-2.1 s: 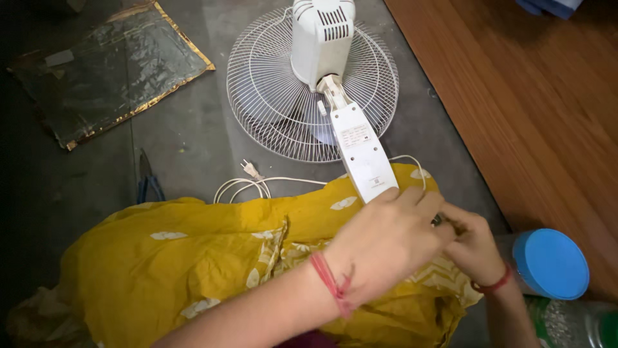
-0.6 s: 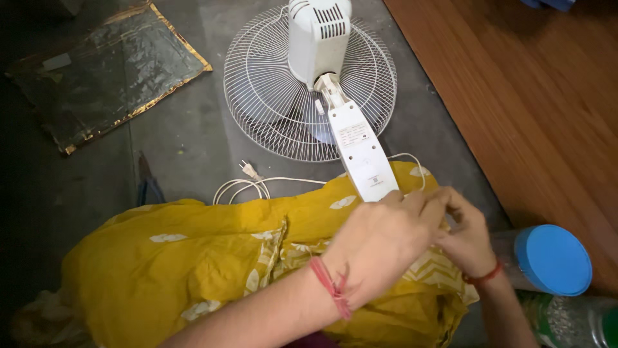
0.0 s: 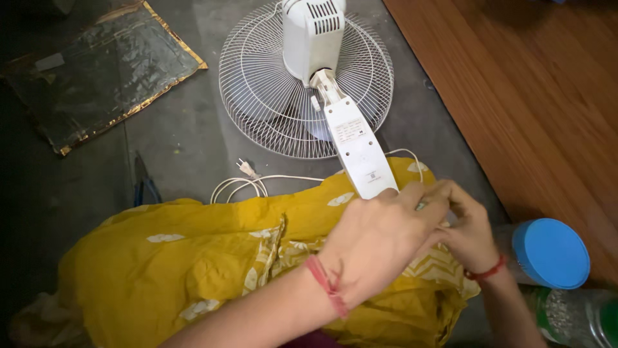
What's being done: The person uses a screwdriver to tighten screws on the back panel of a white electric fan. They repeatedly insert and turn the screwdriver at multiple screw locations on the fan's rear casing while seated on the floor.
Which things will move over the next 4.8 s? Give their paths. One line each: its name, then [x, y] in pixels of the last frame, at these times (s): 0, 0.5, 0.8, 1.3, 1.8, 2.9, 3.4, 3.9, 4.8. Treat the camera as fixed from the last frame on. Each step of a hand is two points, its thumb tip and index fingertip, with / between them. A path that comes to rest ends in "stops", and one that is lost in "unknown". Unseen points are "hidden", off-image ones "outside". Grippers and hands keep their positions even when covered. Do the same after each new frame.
green-handled screwdriver: [422, 207] [431, 216] [428, 214] [425, 210] [422, 209] hidden hidden hidden [418, 208]
left hand: [431, 240]/[435, 204] [418, 236]/[438, 223] [420, 240]/[430, 227] [421, 231]/[438, 215] [432, 237]/[435, 215] [429, 237]/[442, 224] [420, 237]/[449, 222] [412, 235]/[443, 227] [429, 230]/[440, 207]
right hand: [416, 227]/[426, 205] [428, 225]/[424, 199] [423, 233]/[417, 204] [418, 225]/[418, 202] [417, 231]/[422, 205] [428, 222]/[423, 197] [428, 222]/[423, 200] [429, 226]/[422, 202] [416, 220]/[418, 202]

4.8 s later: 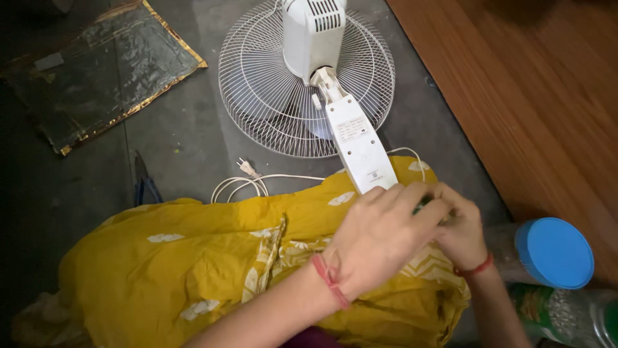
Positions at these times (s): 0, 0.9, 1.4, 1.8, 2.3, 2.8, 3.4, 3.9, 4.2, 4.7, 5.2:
green-handled screwdriver: [420, 207] hidden hidden hidden [430, 211] [433, 211] [434, 208] hidden hidden hidden hidden
left hand: [431, 229]/[443, 206] [419, 238]/[450, 206] [425, 241]/[452, 225] [437, 236]/[438, 204] [422, 238]/[438, 217] [424, 235]/[443, 219] [428, 233]/[448, 202] [426, 232]/[443, 213] [421, 232]/[435, 218] [432, 233]/[438, 223] [462, 178]/[462, 208]
right hand: [418, 218]/[420, 200] [432, 223]/[427, 198] [433, 225]/[424, 200] [422, 224]/[428, 201] [430, 224]/[428, 200] [431, 222]/[428, 198] [434, 228]/[430, 197] [427, 226]/[428, 198] [421, 221]/[417, 187] [414, 224]/[410, 207] [431, 201]/[424, 192]

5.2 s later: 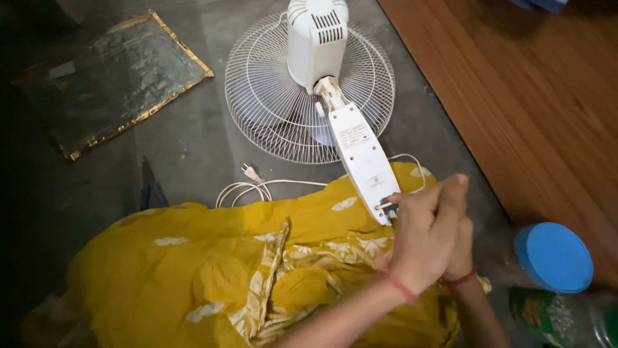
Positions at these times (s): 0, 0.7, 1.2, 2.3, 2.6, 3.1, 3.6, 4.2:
left hand: [458, 183]/[460, 213] [493, 168]/[442, 211] [466, 175]/[455, 208] [476, 189]/[468, 208] [494, 210]/[451, 241] [467, 221]/[460, 227] [477, 193]/[457, 237] [484, 197]/[463, 221]
right hand: [430, 207]/[423, 197] [421, 223]/[410, 207] [422, 216]/[428, 209] [446, 208]/[429, 205] [424, 239]/[418, 215] [427, 231]/[427, 226] [433, 241]/[434, 228] [463, 208]/[445, 214]

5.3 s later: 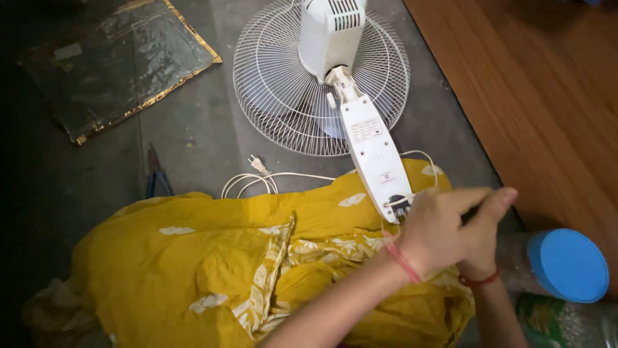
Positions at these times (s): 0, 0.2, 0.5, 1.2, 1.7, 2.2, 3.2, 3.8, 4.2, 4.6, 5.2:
left hand: [510, 197]/[486, 214] [515, 200]/[490, 219] [522, 199]/[483, 229] [510, 215]/[492, 216] [518, 224]/[472, 232] [518, 224]/[498, 229] [511, 193]/[457, 236] [498, 201]/[488, 226] [536, 215]/[514, 223] [516, 196]/[485, 218] [495, 228]/[464, 205]
right hand: [464, 207]/[449, 202] [441, 222]/[449, 201] [448, 227]/[450, 208] [439, 228]/[439, 214] [457, 217]/[454, 216] [467, 227]/[459, 223] [447, 236]/[448, 215] [463, 216]/[452, 224] [436, 228]/[431, 207] [444, 211]/[441, 197] [443, 211]/[446, 200]

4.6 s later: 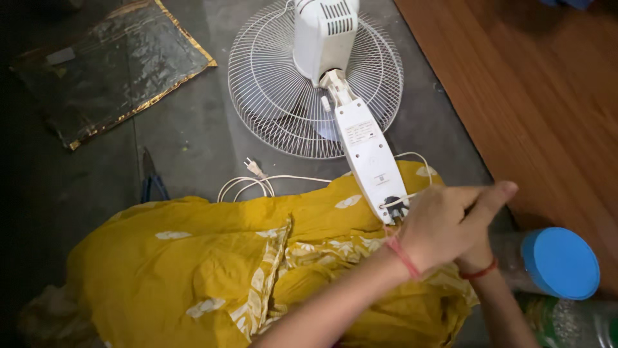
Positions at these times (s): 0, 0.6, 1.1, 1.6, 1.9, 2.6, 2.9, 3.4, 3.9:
green-handled screwdriver: hidden hidden hidden [451, 211] [423, 200] [412, 211] [413, 214] [415, 219] hidden
left hand: [511, 194]/[482, 217] [491, 226]/[461, 203] [452, 226]/[459, 219] [454, 225]/[448, 206] [435, 218]/[427, 190] [410, 245]/[432, 221] [431, 230]/[417, 211] [406, 247]/[430, 231] [421, 246]/[449, 218]
right hand: [441, 211]/[438, 198] [441, 212]/[444, 201] [439, 218]/[437, 209] [436, 226]/[440, 193] [446, 212]/[454, 174] [394, 223]/[401, 189] [398, 218]/[400, 190] [402, 220]/[402, 190] [398, 218]/[406, 187]

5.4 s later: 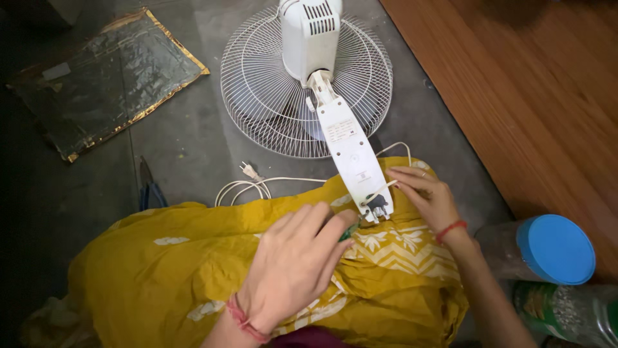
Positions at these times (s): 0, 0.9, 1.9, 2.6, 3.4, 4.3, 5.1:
green-handled screwdriver: [349, 231] [379, 228] hidden hidden [384, 222] hidden [371, 225]
left hand: [349, 243]/[351, 218] [382, 243]/[379, 215] [386, 236]/[372, 222] [391, 240]/[371, 217] [381, 243]/[389, 218] [400, 223]/[408, 221] [370, 231]/[366, 207]
right hand: [401, 185]/[392, 171] [385, 228]/[369, 191] [383, 235]/[374, 211] [381, 235]/[373, 210] [384, 227]/[378, 216] [383, 229]/[381, 221] [370, 233]/[404, 182]

